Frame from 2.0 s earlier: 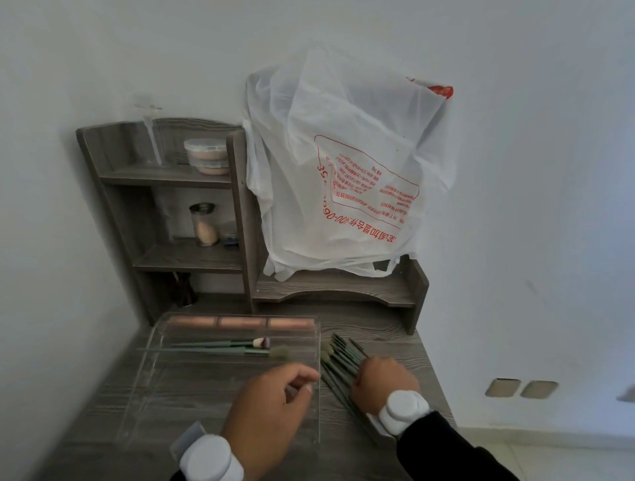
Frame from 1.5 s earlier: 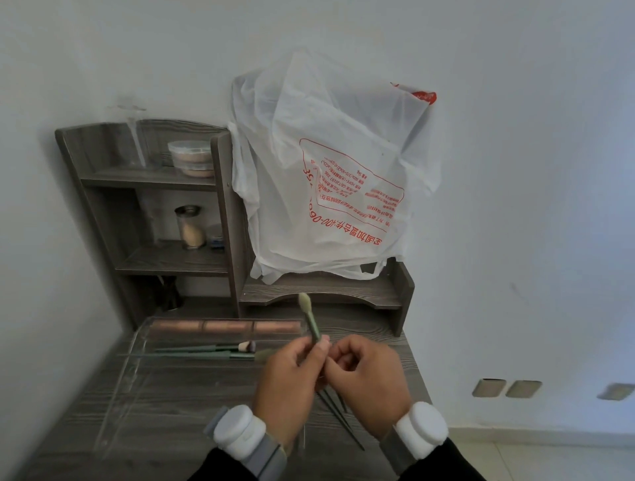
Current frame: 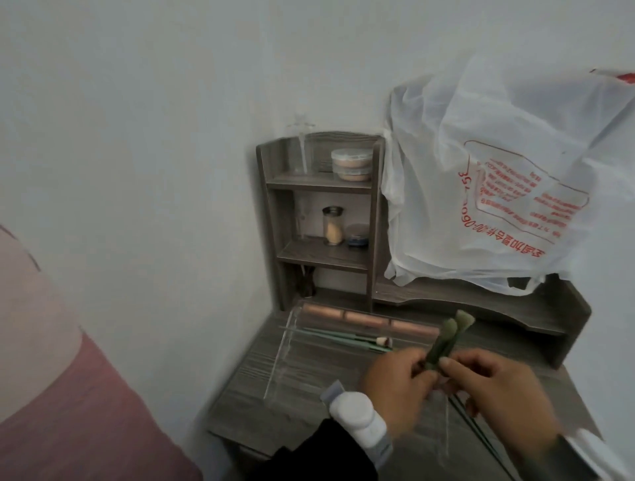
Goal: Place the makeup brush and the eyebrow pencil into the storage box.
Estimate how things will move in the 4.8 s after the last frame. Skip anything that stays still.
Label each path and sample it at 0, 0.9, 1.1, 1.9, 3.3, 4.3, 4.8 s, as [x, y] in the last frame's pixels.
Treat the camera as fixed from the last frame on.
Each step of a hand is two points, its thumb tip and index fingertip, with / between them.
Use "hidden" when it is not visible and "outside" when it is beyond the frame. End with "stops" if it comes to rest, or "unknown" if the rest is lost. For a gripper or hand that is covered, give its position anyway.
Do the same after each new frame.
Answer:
pair of large green makeup brushes: [440, 351] [357, 364] [362, 366] [370, 364] stops
bunch of thin green makeup brushes: [499, 383] [499, 383] [499, 383] [499, 383] [499, 383] [473, 362] [451, 362]
left hand: [437, 376]/[442, 364] [340, 359]/[352, 344] [341, 359]/[349, 349] [343, 357]/[326, 341] [483, 355]/[481, 350] [479, 362]/[504, 371] [456, 360]/[474, 372]
right hand: [442, 368]/[439, 373] [422, 398]/[440, 414] [431, 397]/[452, 415] [432, 393]/[450, 410] [531, 391]/[538, 413] [497, 373]/[501, 380] [517, 381]/[523, 379]

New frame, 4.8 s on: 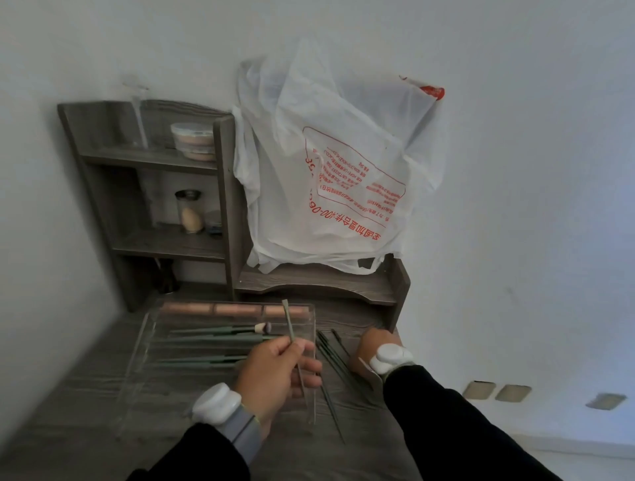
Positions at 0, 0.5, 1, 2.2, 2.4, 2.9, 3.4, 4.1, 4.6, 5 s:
bunch of thin green makeup brushes: [294, 344] [318, 344] [296, 337] [291, 326] [296, 326] [291, 324] [282, 324] [290, 326] [198, 369] [205, 384]
left hand: [298, 342]/[313, 350] [325, 346]/[338, 359] [292, 343]/[305, 359] [296, 332]/[312, 341] [301, 331]/[316, 343] [297, 328]/[312, 338] [292, 329]/[306, 333] [300, 335]/[317, 339] [197, 375]/[203, 371] [194, 387]/[204, 381]
right hand: [358, 349]/[365, 346] [324, 369]/[333, 376] [354, 354]/[360, 352] [342, 329]/[350, 340] [334, 343]/[359, 355] [353, 369]/[362, 364] [349, 363]/[364, 371] [306, 345]/[309, 357] [345, 337]/[351, 357] [347, 333]/[352, 351]

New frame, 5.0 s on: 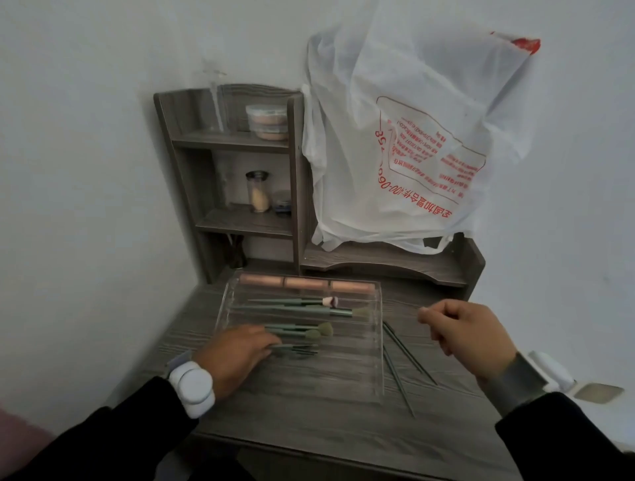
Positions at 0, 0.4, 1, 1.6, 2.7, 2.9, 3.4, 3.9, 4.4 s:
bunch of thin green makeup brushes: [282, 348] [280, 357] [274, 355] [266, 353] stops
bunch of slim green eyebrow pencils and brushes: [403, 361] [403, 361] [403, 361] [429, 336] [365, 296] [360, 296] [378, 297] [358, 306] [375, 309]
left hand: [272, 351]/[278, 347] [274, 346]/[278, 342] [350, 299]/[358, 300] [370, 316]/[381, 316] [363, 299]/[378, 299] [363, 301]/[378, 300] [370, 303]/[386, 309] [350, 309]/[368, 317] [363, 317]/[382, 325]
right hand: [419, 310]/[425, 328] [412, 307]/[416, 325] [423, 341]/[423, 348] [419, 340]/[429, 350] [413, 358]/[418, 355] [417, 348]/[430, 356] [373, 327]/[375, 333] [397, 363]/[402, 371] [421, 366]/[431, 370]

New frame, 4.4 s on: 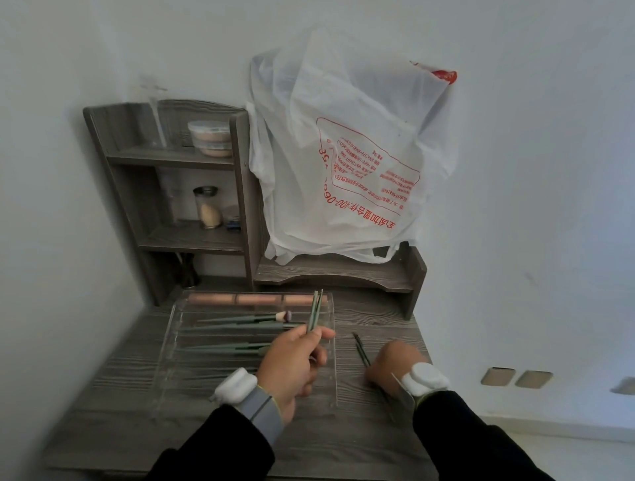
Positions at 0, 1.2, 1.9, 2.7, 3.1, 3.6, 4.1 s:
bunch of slim green eyebrow pencils and brushes: [313, 324] [321, 321] [311, 309] [243, 353] [226, 396] [225, 397] [222, 400]
left hand: [314, 330]/[332, 336] [322, 330]/[341, 336] [316, 322]/[332, 323] [235, 357]/[236, 359] [211, 399]/[219, 394] [208, 411]/[217, 390] [211, 388]/[213, 385]
right hand: [373, 372]/[382, 375] [419, 349]/[424, 349] [347, 320]/[349, 326] [319, 331]/[326, 348] [318, 327]/[324, 343] [310, 328]/[317, 346] [306, 326]/[313, 342]

